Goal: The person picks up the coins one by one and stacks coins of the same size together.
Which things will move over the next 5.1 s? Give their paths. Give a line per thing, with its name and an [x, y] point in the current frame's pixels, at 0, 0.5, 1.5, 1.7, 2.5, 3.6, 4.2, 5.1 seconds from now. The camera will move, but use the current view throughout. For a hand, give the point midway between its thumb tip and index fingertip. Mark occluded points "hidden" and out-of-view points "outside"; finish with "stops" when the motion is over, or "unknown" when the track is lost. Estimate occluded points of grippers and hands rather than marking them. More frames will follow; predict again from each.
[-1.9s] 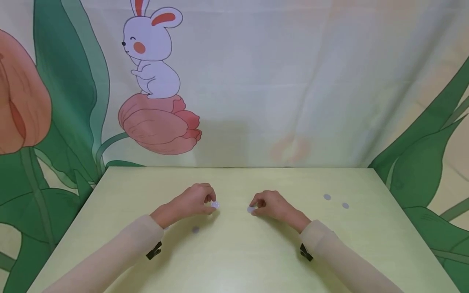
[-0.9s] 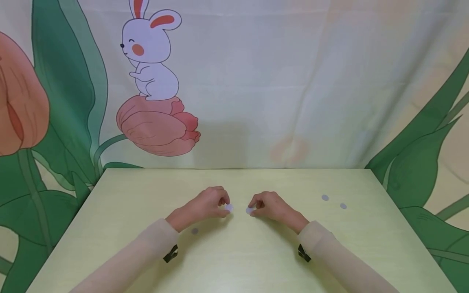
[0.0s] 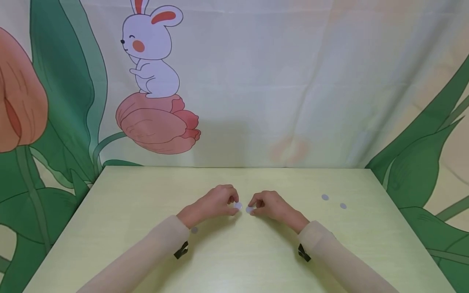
large silver coin: [238, 206] [241, 205] [243, 205] [242, 204] [245, 205] [248, 208] stops
left hand: [232, 200] [234, 200] [236, 199] [236, 199] [238, 199] [241, 203] stops

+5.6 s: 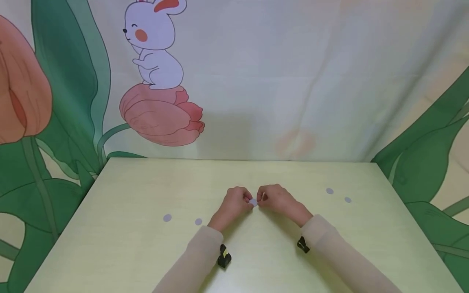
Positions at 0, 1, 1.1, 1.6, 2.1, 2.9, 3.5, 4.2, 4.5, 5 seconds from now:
right hand: [251, 197] [302, 185] [306, 186] [315, 187] [314, 186] [314, 186] [315, 186] [316, 187] [315, 186] [312, 188]

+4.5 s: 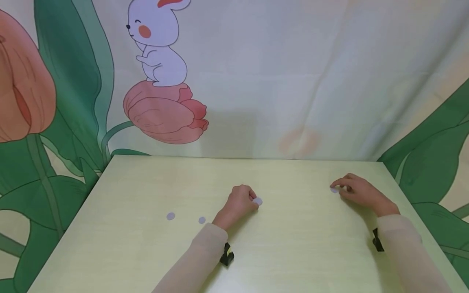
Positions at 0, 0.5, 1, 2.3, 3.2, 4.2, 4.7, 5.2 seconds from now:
medium silver coin: [334, 190] [332, 191] [332, 193] [316, 191] [312, 191] [307, 190] [304, 191] [302, 191]
right hand: [320, 185] [317, 187] [316, 187] [304, 186] [300, 186] [295, 186] [293, 187] [291, 187]

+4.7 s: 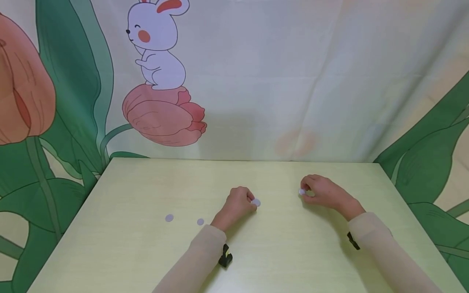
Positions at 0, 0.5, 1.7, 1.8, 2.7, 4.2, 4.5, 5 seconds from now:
medium silver coin: [301, 192] [299, 192] [298, 194] [298, 194] [292, 195] [279, 200] [276, 202] [272, 200]
right hand: [291, 188] [288, 188] [287, 190] [287, 190] [282, 191] [270, 195] [268, 196] [263, 195]

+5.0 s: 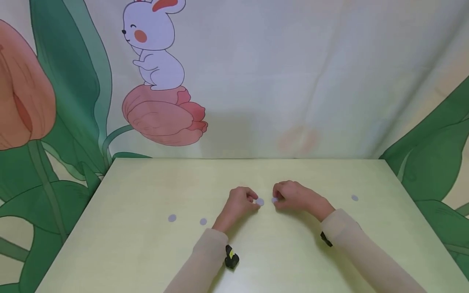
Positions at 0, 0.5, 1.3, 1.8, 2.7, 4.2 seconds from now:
left hand: [251, 196] [251, 197] [250, 197] [242, 191] [204, 200] [168, 208]

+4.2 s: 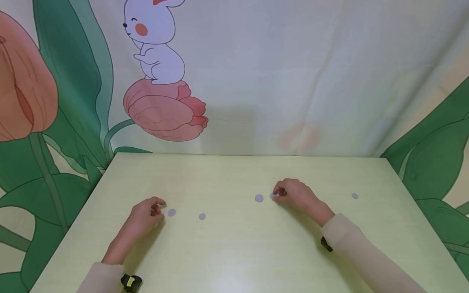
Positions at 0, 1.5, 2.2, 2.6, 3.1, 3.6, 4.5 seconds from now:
left hand: [167, 203] [173, 206] [177, 203] stops

